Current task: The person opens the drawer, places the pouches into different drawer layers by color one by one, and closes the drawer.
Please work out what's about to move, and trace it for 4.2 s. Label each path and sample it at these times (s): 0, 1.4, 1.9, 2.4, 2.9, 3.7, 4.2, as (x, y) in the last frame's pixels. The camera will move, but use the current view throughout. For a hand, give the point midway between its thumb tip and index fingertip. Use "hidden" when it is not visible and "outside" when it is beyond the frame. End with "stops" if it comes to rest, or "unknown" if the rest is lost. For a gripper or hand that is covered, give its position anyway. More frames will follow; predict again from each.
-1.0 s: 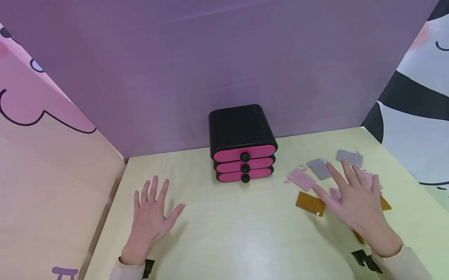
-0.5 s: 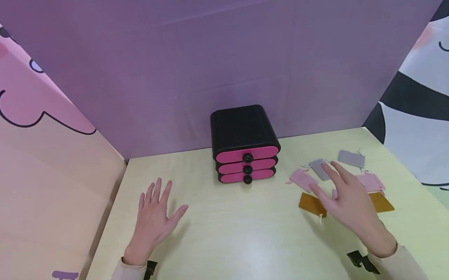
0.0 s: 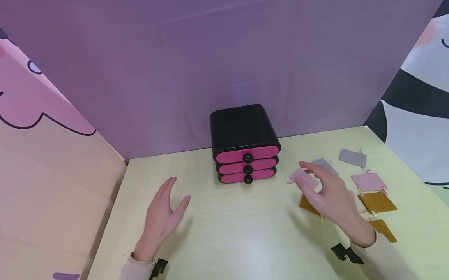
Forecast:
left hand: (192, 185) (207, 176) (212, 172) (217, 168) (222, 162) (224, 156) (224, 155)
right hand: (304, 170) (281, 166) (271, 167) (262, 164) (258, 161) stops

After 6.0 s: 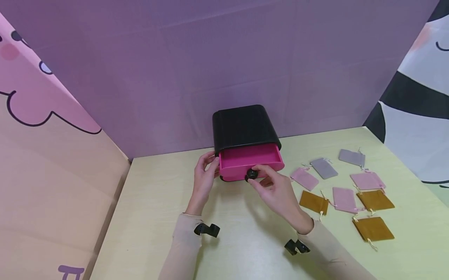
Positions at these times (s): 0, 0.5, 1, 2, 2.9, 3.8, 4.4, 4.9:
right hand: (258, 174) (259, 177) (259, 179) (264, 185) (293, 192) (316, 198) (318, 202) (318, 204)

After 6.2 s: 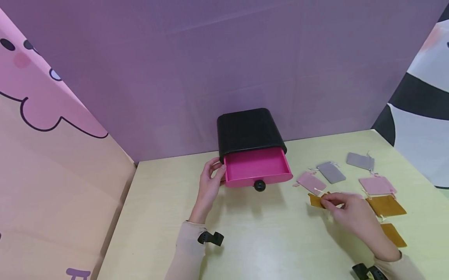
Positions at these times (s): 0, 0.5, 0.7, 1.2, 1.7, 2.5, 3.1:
mustard velvet drawstring pouch: (318, 201) (315, 180) (310, 173) (300, 158) (280, 154) (261, 159) (257, 162)
right hand: (326, 199) (324, 180) (320, 173) (311, 158) (292, 155) (271, 158) (268, 160)

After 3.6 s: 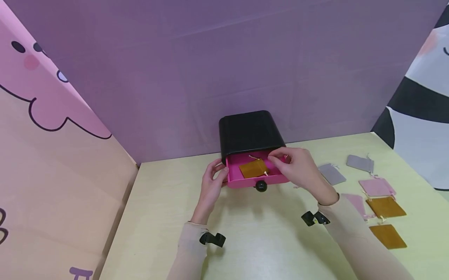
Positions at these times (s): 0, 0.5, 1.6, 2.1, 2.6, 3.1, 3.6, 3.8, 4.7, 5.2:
mustard velvet drawstring pouch: (389, 236) (389, 236) (389, 236) (389, 236) (389, 236) (389, 236) (389, 236) (389, 236) (389, 236) (376, 238)
right hand: (277, 158) (289, 157) (308, 177) (323, 186) (331, 190) (340, 193) (355, 201) (362, 203) (366, 217) (374, 225)

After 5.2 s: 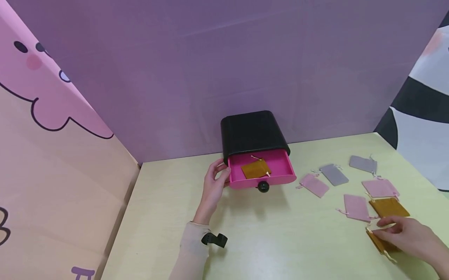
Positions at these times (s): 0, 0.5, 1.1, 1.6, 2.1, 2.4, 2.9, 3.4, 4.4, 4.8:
mustard velvet drawstring pouch: (384, 242) (384, 242) (380, 240) (364, 221) (348, 206) (339, 198) (322, 192) (318, 177) (301, 167) (289, 164)
right hand: (377, 227) (378, 231) (373, 228) (363, 214) (349, 204) (344, 196) (331, 191) (329, 177) (308, 162) (298, 159)

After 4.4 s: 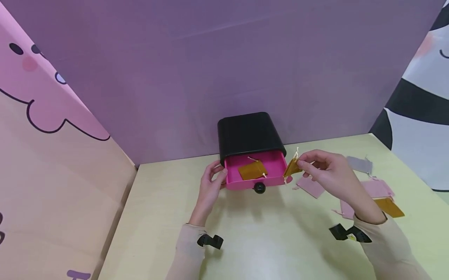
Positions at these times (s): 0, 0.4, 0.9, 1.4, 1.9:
mustard velvet drawstring pouch: (293, 167) (282, 164) (271, 165) (264, 167) (260, 168)
right hand: (304, 162) (294, 160) (278, 159) (269, 160) (267, 162)

